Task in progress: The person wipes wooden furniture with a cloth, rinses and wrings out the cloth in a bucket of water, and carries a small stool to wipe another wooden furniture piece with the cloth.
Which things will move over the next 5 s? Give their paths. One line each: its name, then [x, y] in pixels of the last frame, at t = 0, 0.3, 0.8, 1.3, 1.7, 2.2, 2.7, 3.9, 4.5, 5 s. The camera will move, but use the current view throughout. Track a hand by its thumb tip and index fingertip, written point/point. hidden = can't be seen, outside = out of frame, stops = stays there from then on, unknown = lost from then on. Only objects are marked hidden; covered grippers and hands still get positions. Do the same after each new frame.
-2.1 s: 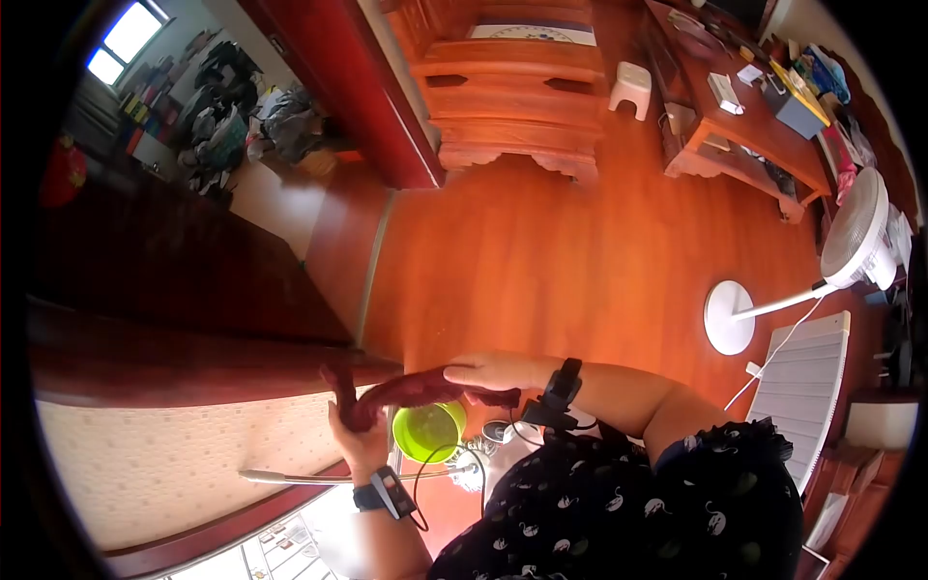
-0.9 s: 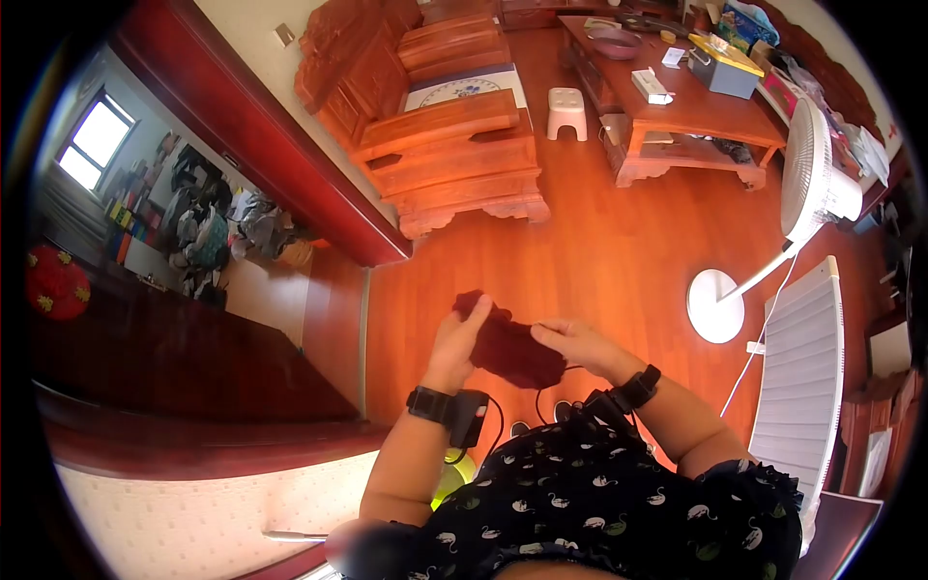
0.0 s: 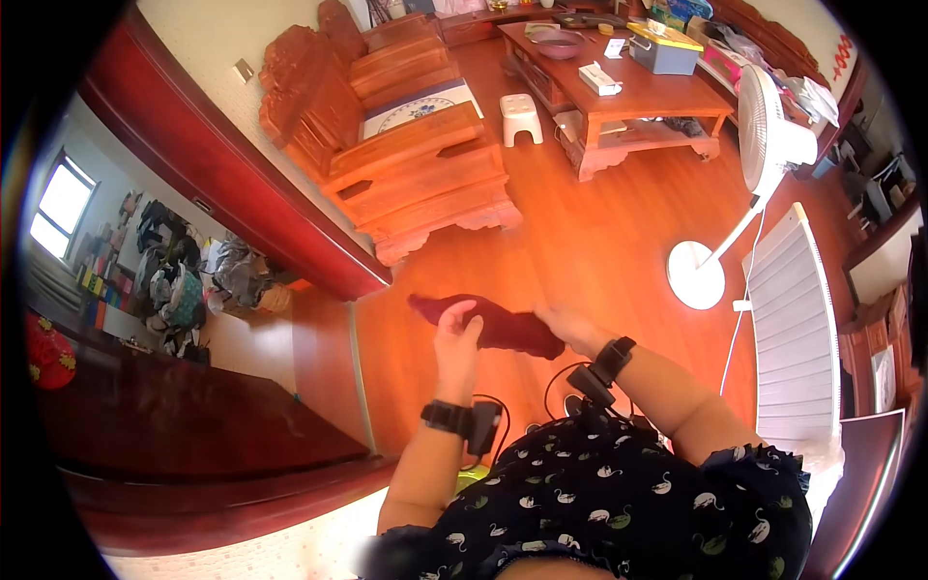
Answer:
dark red cloth: [496, 328] [510, 336] [488, 325] [486, 339] [551, 289] [604, 189] [624, 157] [469, 91] [437, 150] hidden
left hand: [477, 318]/[472, 304] [470, 327]/[464, 312] [451, 315]/[446, 296] [450, 319]/[488, 305] [496, 271]/[532, 266] [580, 165]/[606, 163] [620, 147]/[626, 157] [450, 74]/[453, 90] [437, 148]/[426, 151] [437, 131]/[424, 130]
right hand: [534, 305]/[533, 326] [535, 290]/[532, 302] [516, 324]/[524, 307] [506, 320]/[486, 308] [532, 316]/[515, 297] [633, 193]/[625, 201] [622, 152]/[610, 160] [544, 73]/[544, 80] [533, 102]/[533, 109] [521, 131]/[520, 135]

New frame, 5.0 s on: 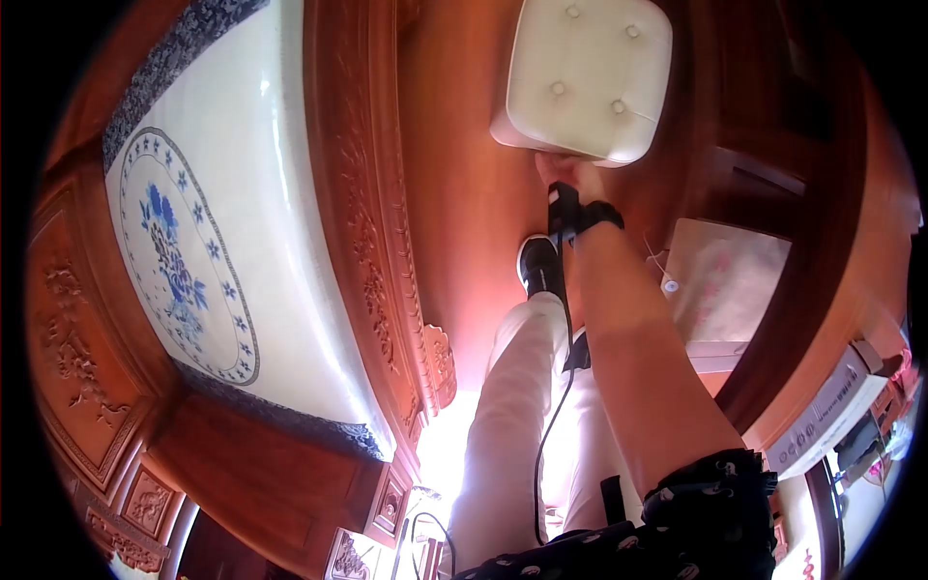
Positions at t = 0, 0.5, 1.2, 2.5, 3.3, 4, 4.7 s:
dark red cloth: hidden hidden [302, 547] outside [285, 561] outside [275, 537]
small beige plastic stool: [584, 80] [582, 56] [543, 572] outside [518, 571] [414, 567] [380, 501]
left hand: [287, 555]/[267, 550] [293, 553]/[270, 550] [287, 557]/[293, 552] outside/[298, 574] [284, 565]/[272, 555] outside [273, 559]/[263, 555]
right hand: [558, 160]/[554, 147] [555, 125]/[557, 121] [552, 579]/outside outside [526, 579]/[533, 567] [417, 569]/[422, 558] [380, 502]/[377, 493]

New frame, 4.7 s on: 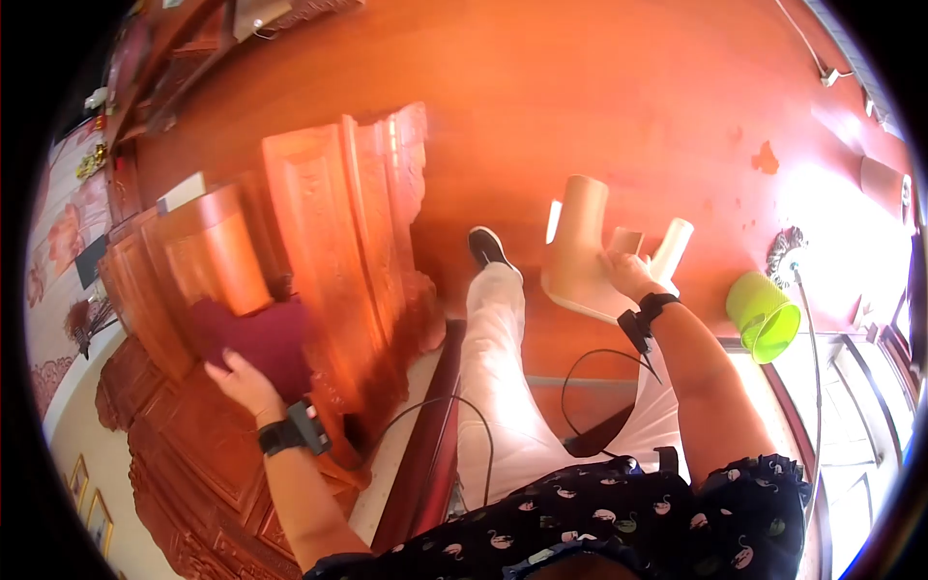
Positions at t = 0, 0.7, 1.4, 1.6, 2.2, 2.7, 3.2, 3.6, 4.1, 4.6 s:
dark red cloth: [261, 344] [220, 388] [219, 333] [271, 349] [297, 357] [319, 365] [391, 428] [415, 450] [442, 414] [452, 389]
small beige plastic stool: [602, 258] [580, 321] [590, 307] [590, 307] [590, 307] [590, 307] hidden hidden hidden hidden
left hand: [225, 349]/[214, 343] [200, 375]/[185, 372] [174, 377]/[160, 386] [224, 397]/[207, 381] unknown
right hand: [600, 257]/[603, 264] [573, 293]/[578, 304] [575, 209]/[575, 205] [586, 236]/[588, 226] unknown

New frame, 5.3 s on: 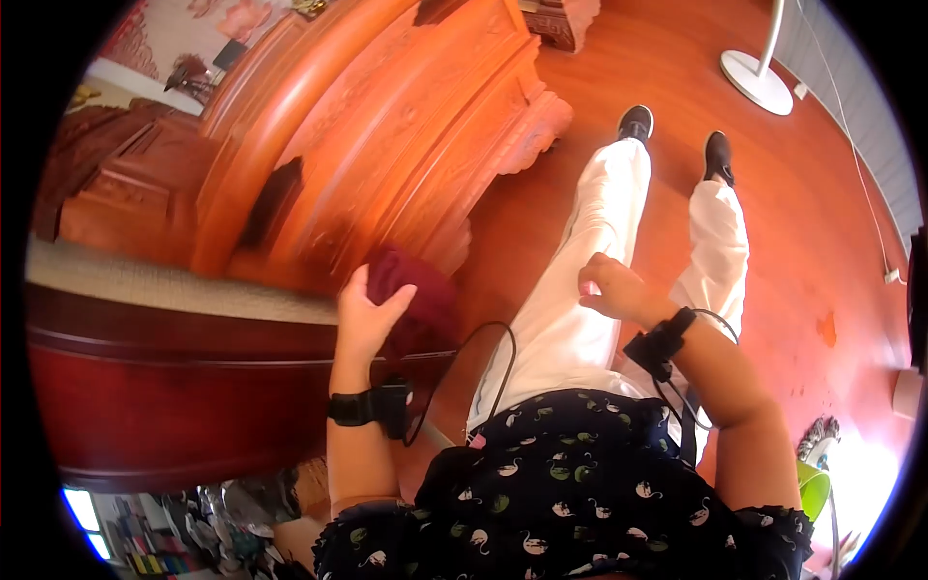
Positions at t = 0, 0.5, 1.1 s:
dark red cloth: [415, 294] [385, 310] [353, 274]
left hand: [408, 287]/[395, 269] [325, 291]/[366, 264] [300, 283]/[296, 279]
right hand: [581, 300]/[585, 289] [413, 307]/[412, 274] [366, 234]/[355, 214]

